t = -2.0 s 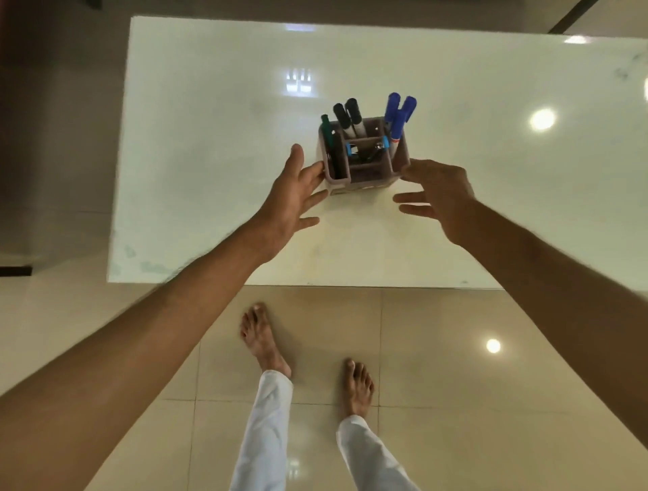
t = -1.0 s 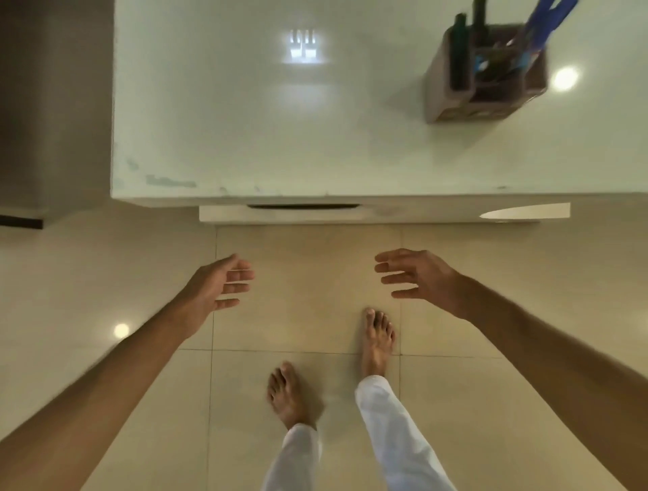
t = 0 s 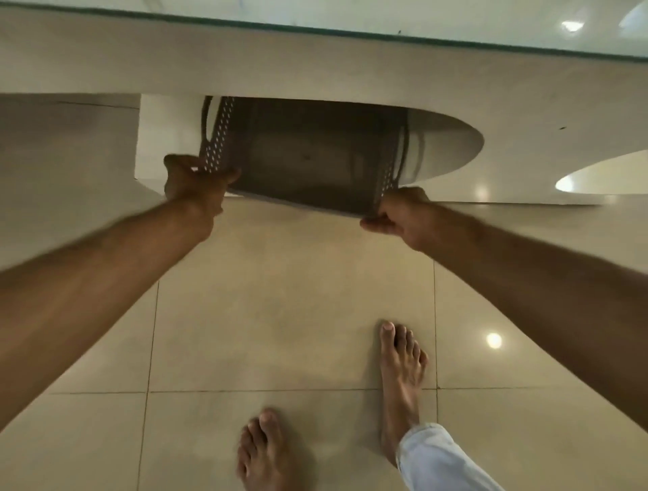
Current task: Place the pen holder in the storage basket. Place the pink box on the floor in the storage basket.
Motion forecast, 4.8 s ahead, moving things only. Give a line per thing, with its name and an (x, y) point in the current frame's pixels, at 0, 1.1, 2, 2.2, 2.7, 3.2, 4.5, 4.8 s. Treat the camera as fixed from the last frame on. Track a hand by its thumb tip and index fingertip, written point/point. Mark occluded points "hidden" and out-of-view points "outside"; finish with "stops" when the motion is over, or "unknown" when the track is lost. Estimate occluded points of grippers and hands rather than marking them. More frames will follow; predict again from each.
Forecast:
grey perforated storage basket: (307, 155) hidden outside outside outside outside stops
right hand: (373, 200)/(373, 200) outside outside unknown

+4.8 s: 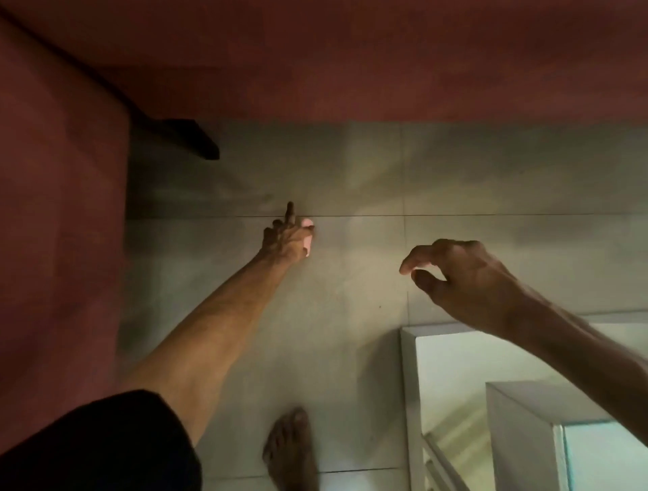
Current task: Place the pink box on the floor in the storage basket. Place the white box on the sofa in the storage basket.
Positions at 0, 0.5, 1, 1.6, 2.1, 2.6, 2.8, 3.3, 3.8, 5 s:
small pink box: (306, 236) (309, 310) hidden outside outside outside outside outside outside outside
left hand: (308, 244)/(306, 215) (315, 321)/(300, 293) unknown
right hand: (418, 268)/(399, 267) (473, 314)/(457, 297) unknown

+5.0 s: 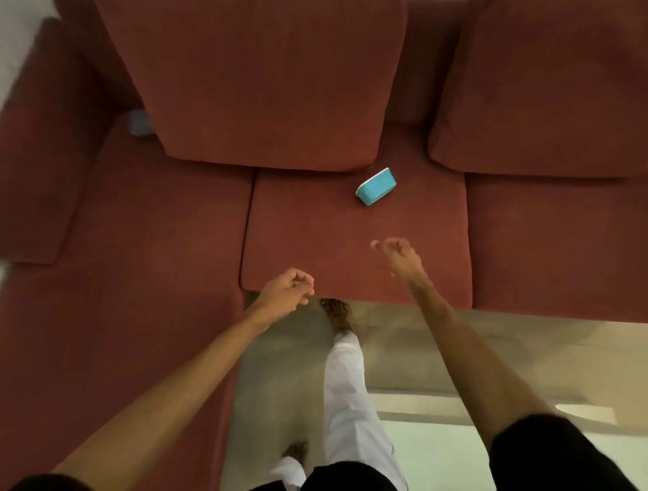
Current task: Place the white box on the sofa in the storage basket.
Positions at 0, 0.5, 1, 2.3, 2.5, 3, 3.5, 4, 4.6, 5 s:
turquoise box with white lid: (376, 187) (376, 208) (377, 232) outside outside outside outside stops
left hand: (309, 283)/(313, 284) (298, 208)/(302, 209) (288, 209)/(294, 213) outside outside outside outside outside outside (145, 447)/(165, 442)

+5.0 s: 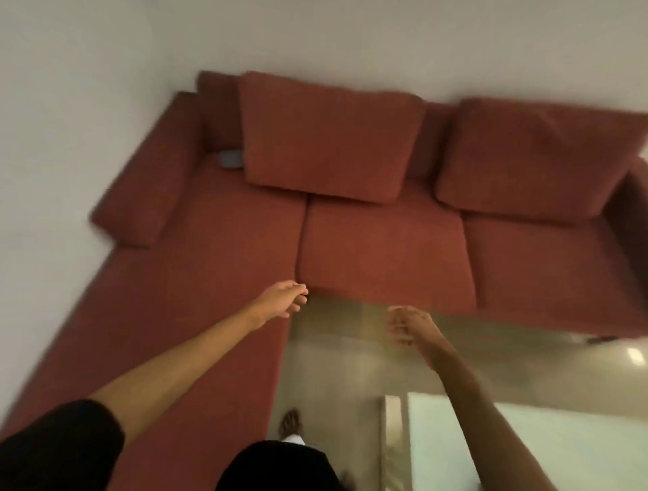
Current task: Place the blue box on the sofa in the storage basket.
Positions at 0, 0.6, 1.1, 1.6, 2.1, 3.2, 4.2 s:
square blue-grey lidded box: (231, 159) (231, 159) (231, 159) (228, 159) (232, 198) (358, 295) outside
left hand: (304, 288)/(307, 297) (156, 210)/(162, 215) (170, 154)/(159, 138) (167, 177)/(154, 158) (168, 181)/(152, 164) (277, 266)/(273, 243) outside
right hand: (396, 314)/(387, 316) (248, 213)/(247, 218) (221, 161)/(221, 161) (223, 166)/(228, 148) (234, 200)/(242, 204) (360, 304)/(363, 309) outside

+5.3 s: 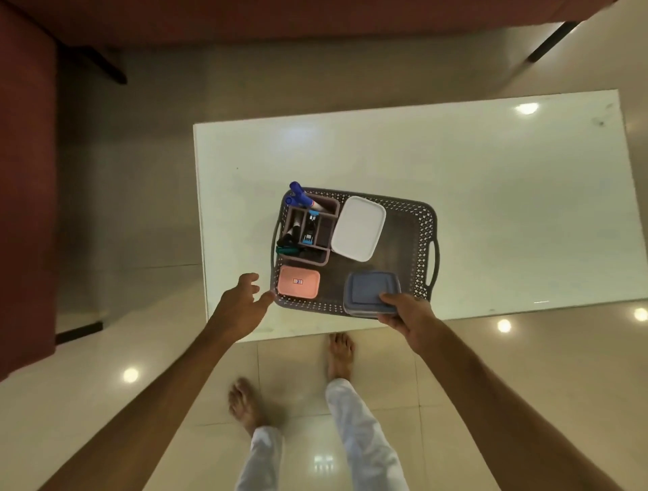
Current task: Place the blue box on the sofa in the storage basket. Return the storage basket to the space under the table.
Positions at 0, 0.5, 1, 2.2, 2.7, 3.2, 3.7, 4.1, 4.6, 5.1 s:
grey perforated storage basket: (354, 253) (354, 253) (354, 253) (362, 300) outside outside (346, 420) (334, 368) (329, 327) (325, 302)
square blue-grey lidded box: (372, 293) (359, 283) (353, 281) (325, 348) stops
left hand: (273, 293)/(259, 280) (275, 303)/(268, 292) (272, 301)/(270, 289) (263, 328)/(279, 316) outside outside (281, 445)/(287, 443) (277, 387)/(279, 379) (273, 347)/(282, 354) (272, 317)/(276, 317)
right hand: (378, 297)/(384, 300) (368, 296)/(379, 292) (376, 294)/(370, 284) (445, 337)/(439, 320) outside outside (409, 431)/(401, 426) (387, 386)/(381, 383) (379, 336)/(372, 327) (370, 301)/(367, 298)

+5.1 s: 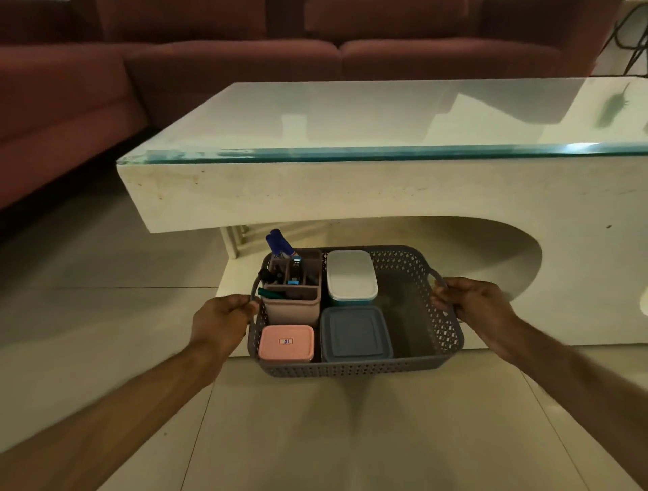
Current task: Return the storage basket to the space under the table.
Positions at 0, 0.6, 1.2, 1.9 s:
grey perforated storage basket: (353, 312) (356, 300) (355, 274) (353, 270)
left hand: (253, 301)/(261, 301) (265, 334)/(269, 335) (270, 300)/(274, 297) (272, 295)/(270, 292)
right hand: (439, 296)/(432, 286) (458, 306)/(444, 316) (438, 292)/(432, 286) (434, 292)/(431, 289)

